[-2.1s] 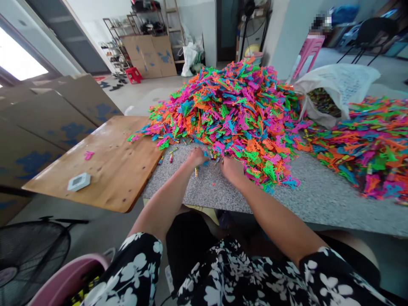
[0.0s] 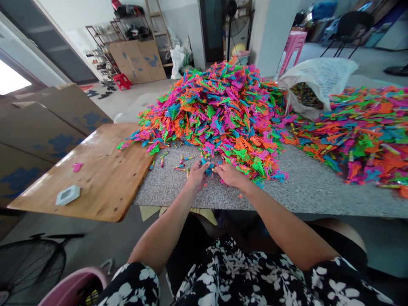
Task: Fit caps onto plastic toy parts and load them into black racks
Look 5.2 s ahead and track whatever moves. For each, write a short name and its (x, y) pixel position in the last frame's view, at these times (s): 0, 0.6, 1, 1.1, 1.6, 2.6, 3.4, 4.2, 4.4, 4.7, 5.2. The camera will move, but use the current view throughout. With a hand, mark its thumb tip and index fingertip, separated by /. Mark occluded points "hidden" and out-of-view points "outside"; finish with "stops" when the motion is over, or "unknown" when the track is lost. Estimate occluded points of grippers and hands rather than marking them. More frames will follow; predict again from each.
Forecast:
blue plastic toy part: (207, 167) (209, 160) (205, 162) (206, 164) (206, 163) hidden (256, 132) hidden hidden hidden hidden
pink plastic toy part: hidden hidden hidden hidden hidden hidden hidden hidden hidden (208, 149) (197, 147)
small metallic cap: (215, 170) (218, 169) (215, 168) (215, 169) (220, 161) (216, 166) (262, 142) hidden hidden hidden hidden
right hand: (212, 169)/(219, 177) (217, 163)/(223, 173) (215, 165)/(214, 173) (214, 168)/(214, 173) (222, 159)/(222, 164) (219, 166)/(217, 169) (258, 145)/(253, 148) (209, 171)/(208, 170) (207, 172)/(205, 169) (208, 171)/(208, 167) (212, 173)/(212, 172)

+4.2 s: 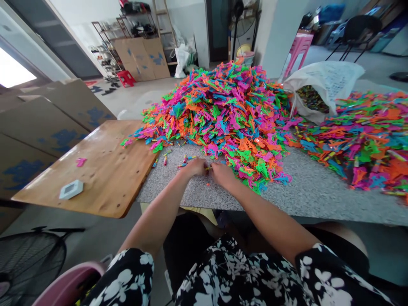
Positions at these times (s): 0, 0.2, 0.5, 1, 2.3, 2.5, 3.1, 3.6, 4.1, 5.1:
pink plastic toy part: hidden hidden (212, 149) (202, 146) (216, 161) (221, 162) (223, 168) (195, 166) (200, 166) (204, 167)
blue plastic toy part: hidden hidden hidden hidden hidden hidden hidden (201, 162) (205, 162) (209, 164)
small metallic cap: hidden hidden hidden (217, 170) (227, 164) (232, 162) hidden hidden hidden hidden
left hand: (206, 176)/(206, 171) (205, 172)/(205, 169) (216, 152)/(208, 149) (204, 148)/(202, 148) (221, 167)/(215, 176) (221, 164)/(219, 171) (226, 169)/(220, 170) (200, 164)/(197, 160) (208, 166)/(203, 162) (212, 168)/(207, 164)
right hand: (213, 171)/(212, 170) (210, 172)/(209, 169) (212, 171)/(212, 167) (216, 173)/(216, 172) (225, 166)/(224, 164) (232, 164)/(231, 163) (226, 180)/(224, 183) (206, 181)/(208, 178) (214, 171)/(213, 169) (218, 171)/(217, 170)

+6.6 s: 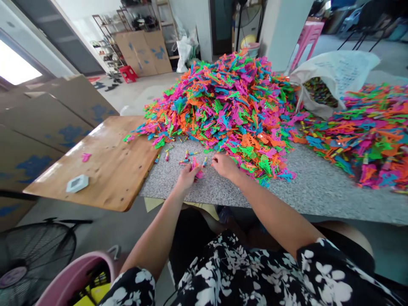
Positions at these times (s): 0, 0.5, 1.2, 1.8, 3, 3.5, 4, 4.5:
pink plastic toy part: (198, 172) (192, 173) (199, 162) (201, 163) hidden hidden hidden hidden
pink and green plastic toy: hidden hidden hidden hidden hidden (189, 156) (193, 162) (208, 170)
small gold metallic cap: hidden hidden hidden hidden (193, 170) (192, 167) (205, 158) (213, 162)
left hand: (203, 167)/(199, 170) (192, 167)/(192, 167) (197, 157)/(196, 162) (199, 158)/(198, 162) (207, 143)/(203, 145) (187, 151)/(184, 151) (191, 163)/(192, 164) (207, 168)/(209, 172)

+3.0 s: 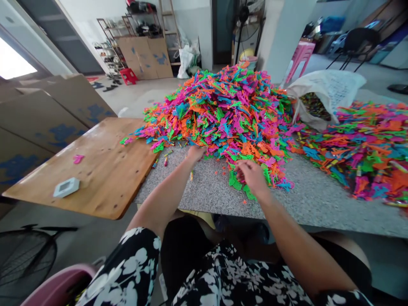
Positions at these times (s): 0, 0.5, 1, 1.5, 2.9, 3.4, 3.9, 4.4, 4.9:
pink and green plastic toy: hidden (189, 162) (194, 168) (209, 177) (257, 137) hidden hidden hidden hidden
green and pink plastic toy: hidden hidden hidden hidden hidden hidden hidden (191, 154) (181, 158)
small gold metallic cap: (192, 176) (191, 172) (205, 164) (213, 169) (262, 148) hidden hidden hidden hidden
left hand: (207, 149)/(204, 151) (187, 156)/(184, 157) (192, 169)/(192, 170) (207, 175)/(209, 179) (200, 166)/(200, 165) (214, 159)/(208, 154) (206, 162)/(207, 158) (193, 151)/(189, 151) (177, 154)/(173, 156)
right hand: (238, 163)/(236, 164) (189, 175)/(193, 172) (205, 166)/(206, 166) (217, 171)/(213, 169) (267, 151)/(262, 153) (213, 178)/(211, 180) (205, 169)/(207, 165) (199, 172)/(202, 171) (198, 165)/(196, 163)

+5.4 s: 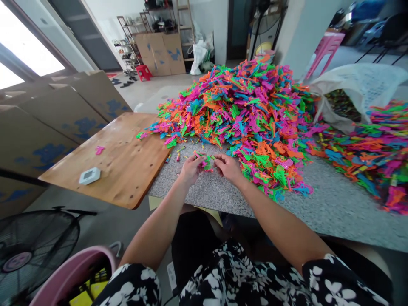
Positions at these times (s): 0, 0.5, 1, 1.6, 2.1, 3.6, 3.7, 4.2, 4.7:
green and pink plastic toy: (207, 162) (216, 164) (242, 159) hidden hidden hidden hidden hidden hidden
pink and orange plastic toy: (204, 168) (204, 168) (204, 168) (206, 170) (217, 166) (227, 168) (228, 169) (234, 172) (236, 178)
small metallic cap: hidden hidden hidden hidden hidden (242, 168) (243, 169) (252, 174) (252, 174)
left hand: (207, 157)/(205, 155) (218, 160)/(214, 157) (206, 158)/(202, 156) (200, 159)/(200, 155) (195, 148)/(196, 145) (234, 172)/(232, 169) (237, 172)/(235, 170) (245, 177)/(241, 181) (247, 188)/(242, 193)
right hand: (214, 160)/(212, 159) (226, 163)/(228, 171) (254, 157)/(256, 164) (211, 174)/(210, 169) (214, 174)/(216, 171) (247, 169)/(244, 168) (246, 170)/(244, 168) (252, 176)/(250, 174) (250, 181)/(248, 178)

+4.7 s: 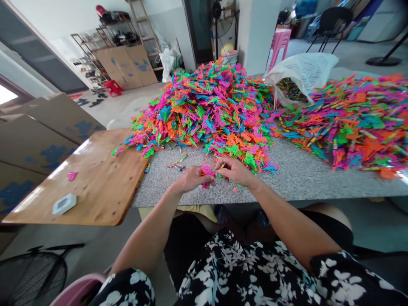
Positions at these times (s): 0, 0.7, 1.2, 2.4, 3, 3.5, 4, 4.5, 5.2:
green plastic toy part: hidden hidden (211, 177) (178, 167) (184, 166) (191, 164) (196, 167) (204, 163) hidden
small gold metallic cap: hidden hidden hidden (186, 174) (192, 171) (197, 169) (202, 170) (212, 166) hidden
left hand: (216, 178)/(215, 184) (185, 156)/(184, 156) (213, 168)/(211, 172) (174, 165)/(172, 168) (180, 164)/(176, 167) (187, 162)/(182, 167) (193, 164)/(188, 168) (195, 160)/(192, 164) (187, 142)/(176, 133)
right hand: (218, 171)/(217, 170) (234, 159)/(232, 159) (213, 178)/(210, 176) (189, 175)/(187, 173) (195, 169)/(192, 169) (199, 166)/(198, 167) (204, 167)/(203, 168) (216, 160)/(217, 161) (204, 176)/(200, 176)

